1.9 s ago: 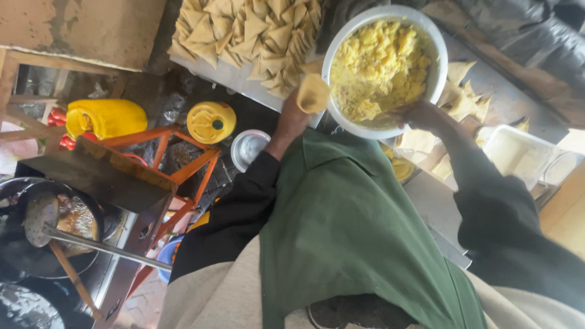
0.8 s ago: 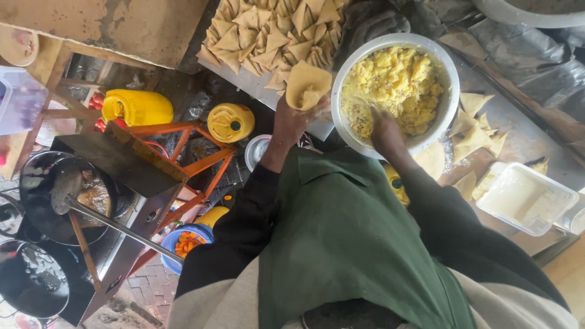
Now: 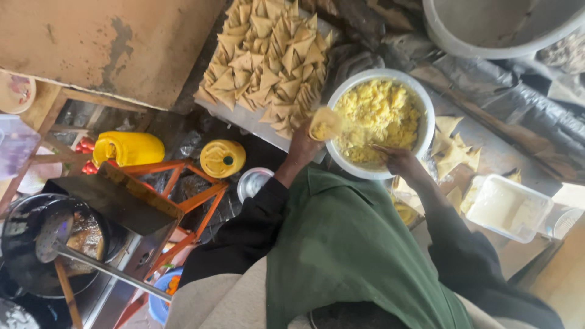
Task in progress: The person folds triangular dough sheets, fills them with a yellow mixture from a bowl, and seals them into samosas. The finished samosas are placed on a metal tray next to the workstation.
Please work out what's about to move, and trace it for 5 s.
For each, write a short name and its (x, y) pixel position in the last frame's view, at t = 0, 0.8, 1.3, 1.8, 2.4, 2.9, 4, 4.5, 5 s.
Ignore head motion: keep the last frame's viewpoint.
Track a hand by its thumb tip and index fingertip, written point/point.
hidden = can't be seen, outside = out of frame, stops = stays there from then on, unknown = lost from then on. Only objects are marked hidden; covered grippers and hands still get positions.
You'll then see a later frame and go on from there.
dough cone folded into a samosa: (324, 125) (399, 127) (364, 125) (404, 97) (405, 133) (386, 150) (425, 153) (412, 160) (396, 144)
left hand: (331, 138)/(327, 119) (396, 139)/(404, 121) (374, 136)/(375, 120) (401, 120)/(397, 95) (403, 143)/(402, 123) (385, 158)/(392, 143) (432, 149)/(433, 143) (415, 168)/(414, 155) (397, 153)/(396, 143)
right hand: (385, 162)/(373, 149) (431, 164)/(421, 144) (401, 133)/(400, 138) (398, 130)/(395, 115) (404, 136)/(408, 121) (395, 154)/(401, 147) (434, 165)/(431, 160) (483, 209)/(497, 197) (510, 218)/(510, 208)

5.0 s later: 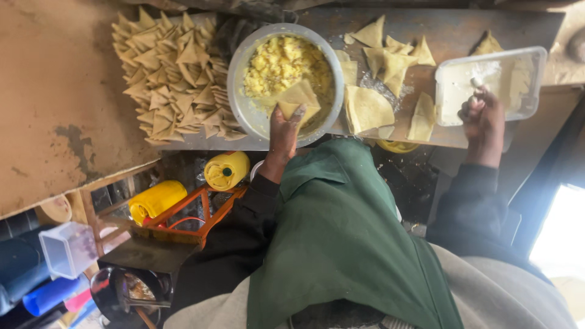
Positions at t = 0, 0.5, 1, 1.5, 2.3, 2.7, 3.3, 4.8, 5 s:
dough cone folded into a samosa: (299, 101) (280, 110) (237, 111) (233, 119) (256, 117) (248, 118) (246, 128) (255, 134) (257, 134)
left hand: (303, 109)/(299, 99) (275, 118)/(281, 106) (239, 119)/(242, 107) (223, 126)/(229, 109) (254, 130)/(256, 109) (252, 129)/(254, 115) (249, 134)/(249, 117) (268, 138)/(264, 122) (266, 139)/(262, 121)
right hand: (477, 92)/(474, 79) (319, 136)/(294, 114) (280, 123)/(251, 102) (280, 126)/(261, 116) (270, 139)/(242, 108) (286, 123)/(259, 98) (266, 145)/(243, 117) (250, 122)/(236, 102) (248, 116)/(236, 97)

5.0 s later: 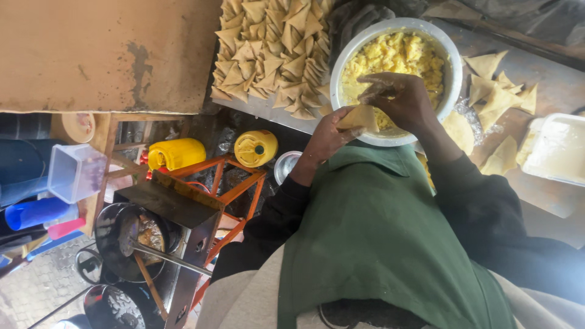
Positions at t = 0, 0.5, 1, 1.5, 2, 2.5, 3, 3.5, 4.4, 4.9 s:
dough cone folded into a samosa: (359, 119) (348, 103) (365, 111) (385, 118) (447, 112) hidden hidden hidden hidden hidden
flat triangular dough sheet: (459, 133) (459, 133) (459, 133) (459, 133) (459, 133) (459, 133) (459, 133) (459, 133) (449, 147) (466, 128)
left hand: (362, 126)/(361, 108) (354, 114)/(351, 100) (376, 120)/(373, 109) (390, 128)/(386, 112) (419, 131)/(411, 85) (378, 129)/(376, 106) (356, 134)/(361, 123) (382, 161)/(388, 146) (422, 141)/(426, 135) (440, 146)/(455, 137)
right hand: (367, 97)/(363, 74) (375, 108)/(376, 86) (398, 103)/(399, 86) (415, 111)/(416, 96) (452, 118)/(454, 110) (482, 80)/(486, 82) (454, 110)/(453, 102) (449, 151)/(451, 148) (464, 157)/(467, 150) (469, 151)/(475, 134)

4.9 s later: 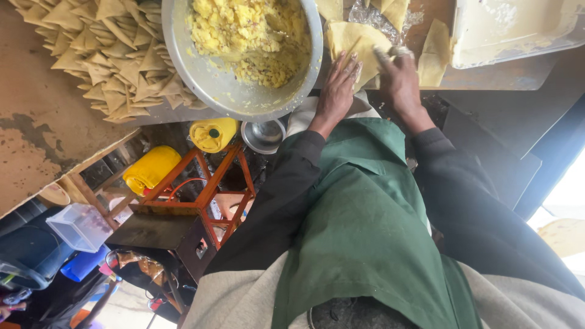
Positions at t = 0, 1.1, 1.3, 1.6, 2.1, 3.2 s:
left hand: (349, 79)/(360, 60) (348, 77)/(356, 63) (348, 74)/(355, 64) (346, 78)/(353, 71) (343, 78)/(350, 77) (348, 71)/(354, 65)
right hand: (381, 70)/(375, 48) (510, 9)/(505, 22) (421, 55)/(412, 45) (376, 70)/(373, 40) (382, 67)/(367, 43) (392, 58)/(389, 36)

